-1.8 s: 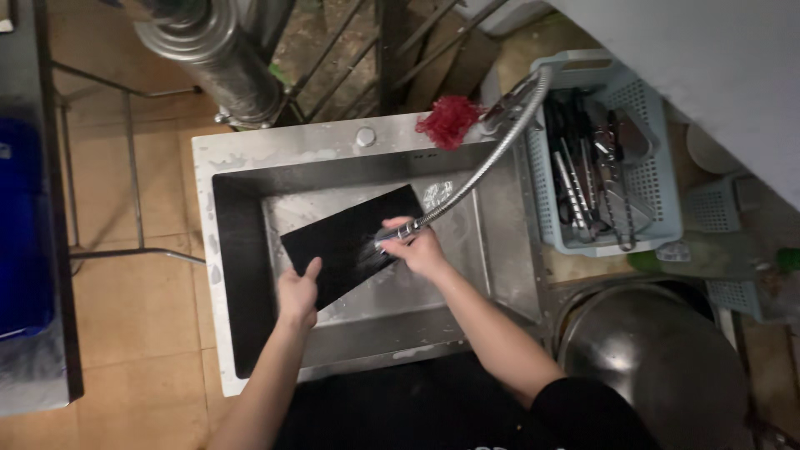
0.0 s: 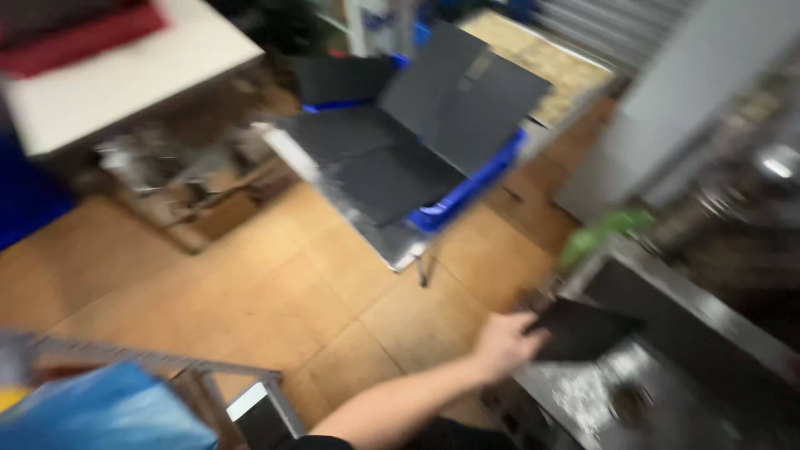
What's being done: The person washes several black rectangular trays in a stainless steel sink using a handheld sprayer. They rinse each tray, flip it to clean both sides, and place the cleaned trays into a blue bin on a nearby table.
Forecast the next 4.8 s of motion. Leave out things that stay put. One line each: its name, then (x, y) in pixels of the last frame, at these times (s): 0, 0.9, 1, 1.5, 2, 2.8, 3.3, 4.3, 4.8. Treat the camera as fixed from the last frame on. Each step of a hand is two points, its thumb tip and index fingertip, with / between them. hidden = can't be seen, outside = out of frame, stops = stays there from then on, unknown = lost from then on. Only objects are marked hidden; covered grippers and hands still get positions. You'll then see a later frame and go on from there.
black rectangular tray: (585, 330) (441, 148) (447, 153) (474, 186) (450, 189) stops
left hand: (546, 336)/(543, 327) (416, 164)/(414, 168) (423, 164)/(418, 167) (445, 225)/(451, 206) (434, 235)/(426, 220) (450, 340)/(466, 313) (564, 329)/(564, 289) (601, 386)/(601, 408) (665, 403)/(691, 434)

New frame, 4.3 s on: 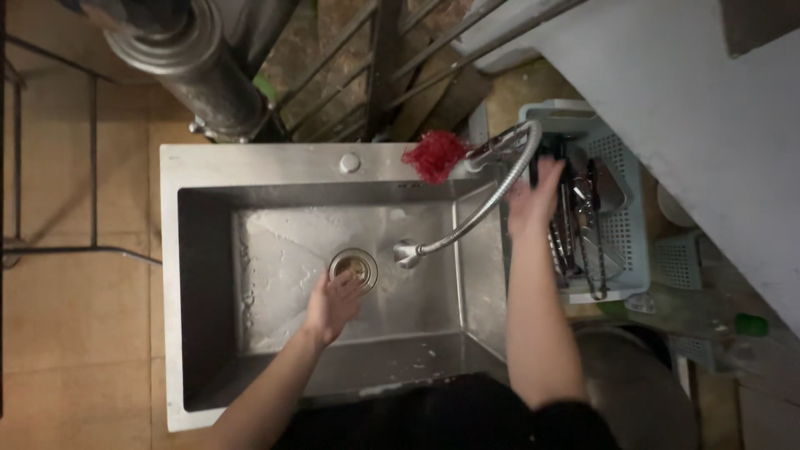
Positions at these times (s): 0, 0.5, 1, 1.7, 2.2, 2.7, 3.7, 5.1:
left hand: (334, 267)/(357, 270) (385, 232)/(415, 237) (333, 255)/(348, 254) (348, 234)/(370, 245) (321, 274)/(310, 273) (324, 322)/(299, 293) (68, 439)/(47, 418) outside
right hand: (559, 167)/(543, 159) (496, 226)/(477, 228) (371, 246)/(358, 259) (421, 227)/(416, 229) (490, 153)/(496, 145) (444, 275)/(453, 273) (295, 276)/(302, 247) outside

